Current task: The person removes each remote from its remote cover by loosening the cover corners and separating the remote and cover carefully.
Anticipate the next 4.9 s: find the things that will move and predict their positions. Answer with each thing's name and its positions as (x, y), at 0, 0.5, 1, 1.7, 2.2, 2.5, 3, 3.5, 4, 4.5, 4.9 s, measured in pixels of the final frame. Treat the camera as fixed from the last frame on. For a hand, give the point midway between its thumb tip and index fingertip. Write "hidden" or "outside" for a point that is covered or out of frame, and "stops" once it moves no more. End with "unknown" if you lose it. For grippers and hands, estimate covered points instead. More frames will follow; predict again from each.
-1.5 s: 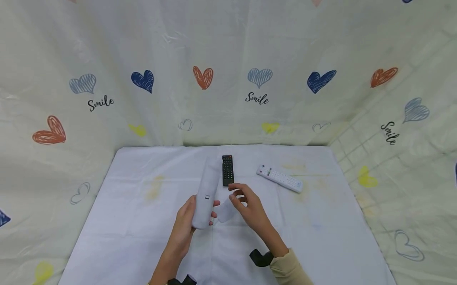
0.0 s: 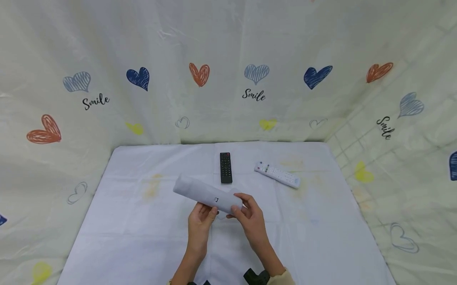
white remote with colored buttons: (208, 195) (222, 202) (232, 220) (226, 228) (224, 228) (224, 232) (232, 238) (236, 234) (234, 239) (234, 241) (235, 243)
large translucent remote cover: (208, 195) (222, 202) (232, 220) (226, 228) (224, 228) (224, 232) (232, 238) (236, 234) (234, 239) (234, 241) (235, 243)
left hand: (221, 202) (232, 220) (229, 203) (233, 205) (230, 206) (228, 208) (228, 208) (232, 203) (228, 205) stops
right hand: (239, 201) (245, 197) (246, 201) (239, 205) (239, 205) (239, 205) (235, 205) (239, 205) (237, 209) stops

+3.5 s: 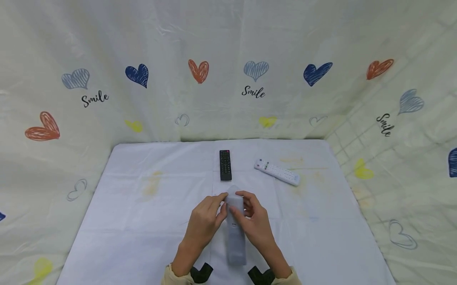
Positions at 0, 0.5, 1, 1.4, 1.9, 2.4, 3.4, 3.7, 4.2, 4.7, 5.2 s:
white remote with colored buttons: (236, 231) (234, 236) (233, 238) (234, 240) (235, 231) (230, 224) (231, 231) (231, 232) (232, 232) (231, 223) (224, 223)
large translucent remote cover: (236, 231) (234, 236) (233, 238) (234, 240) (235, 231) (230, 224) (231, 231) (231, 232) (232, 232) (231, 223) (224, 224)
left hand: (231, 200) (228, 202) (226, 200) (227, 203) (231, 202) (234, 202) (233, 203) (235, 203) (237, 209) (236, 209) (227, 207)

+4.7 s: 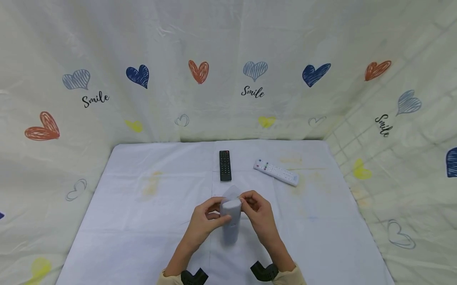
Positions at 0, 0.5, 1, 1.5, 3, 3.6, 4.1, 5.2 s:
white remote with colored buttons: (231, 222) (223, 223) (218, 228) (221, 227) (213, 221) (213, 221) (211, 220) (202, 207)
large translucent remote cover: (231, 222) (223, 224) (218, 231) (219, 230) (212, 231) (212, 230) (211, 232) (203, 216)
left hand: (235, 209) (226, 207) (223, 217) (222, 223) (210, 210) (209, 210) (209, 217) (198, 205)
right hand: (244, 200) (239, 206) (237, 213) (233, 216) (226, 217) (227, 222) (225, 222) (216, 207)

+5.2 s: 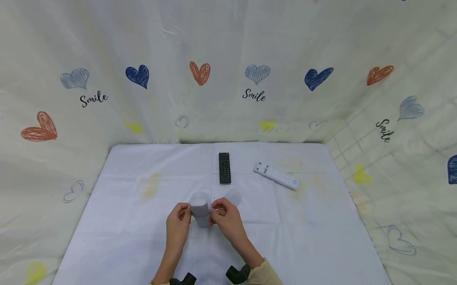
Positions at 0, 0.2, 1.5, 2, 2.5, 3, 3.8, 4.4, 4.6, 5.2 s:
white remote with colored buttons: (201, 210) (201, 211) (202, 206) (201, 208) (204, 208) (216, 206) (229, 205) (237, 200) (238, 200) (242, 197)
large translucent remote cover: (202, 219) (202, 220) (204, 220) (204, 220) (205, 221) (207, 219) (212, 216) (215, 213) (217, 214) (226, 215)
left hand: (197, 208) (197, 209) (200, 219) (200, 221) (202, 218) (205, 219) (212, 221) (213, 218) (216, 219) (226, 225)
right hand: (215, 210) (216, 209) (220, 218) (220, 221) (219, 215) (221, 204) (239, 198) (252, 193) (254, 191) (257, 182)

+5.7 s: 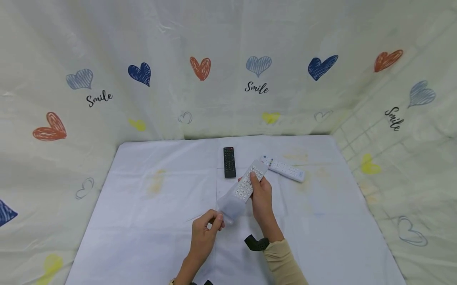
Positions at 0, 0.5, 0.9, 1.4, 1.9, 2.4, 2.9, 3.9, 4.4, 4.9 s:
white remote with colored buttons: (245, 187) (246, 187) (247, 187) (251, 185) (255, 184) (290, 181) (288, 192) (291, 200) stops
large translucent remote cover: (231, 208) (233, 211) (233, 213) (233, 216) (234, 218) (208, 222) (205, 201) (176, 168) (170, 176) (169, 180)
left hand: (228, 220) (231, 223) (231, 226) (230, 229) (230, 233) (206, 231) (202, 208) (176, 175) (170, 187) (169, 195)
right hand: (258, 171) (261, 170) (261, 170) (264, 169) (269, 167) (309, 165) (307, 176) (309, 184) stops

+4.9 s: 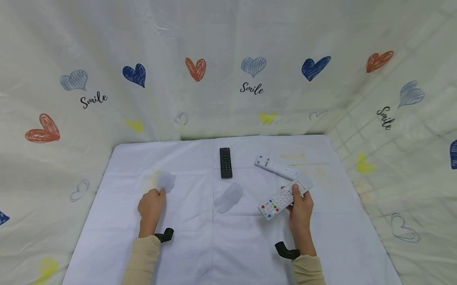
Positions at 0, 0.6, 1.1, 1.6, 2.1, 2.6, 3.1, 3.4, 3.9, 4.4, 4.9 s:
white remote with colored buttons: (285, 199) (272, 195) (257, 194) (244, 197) (226, 198) (212, 202) (203, 186) (202, 173) (200, 164) stops
left hand: (166, 196) (187, 200) (219, 198) (226, 195) (209, 184) (205, 176) (202, 171) (202, 170) stops
right hand: (303, 183) (292, 183) (276, 186) (263, 191) (248, 200) (228, 210) (217, 195) (213, 180) (209, 171) (210, 172) (214, 173)

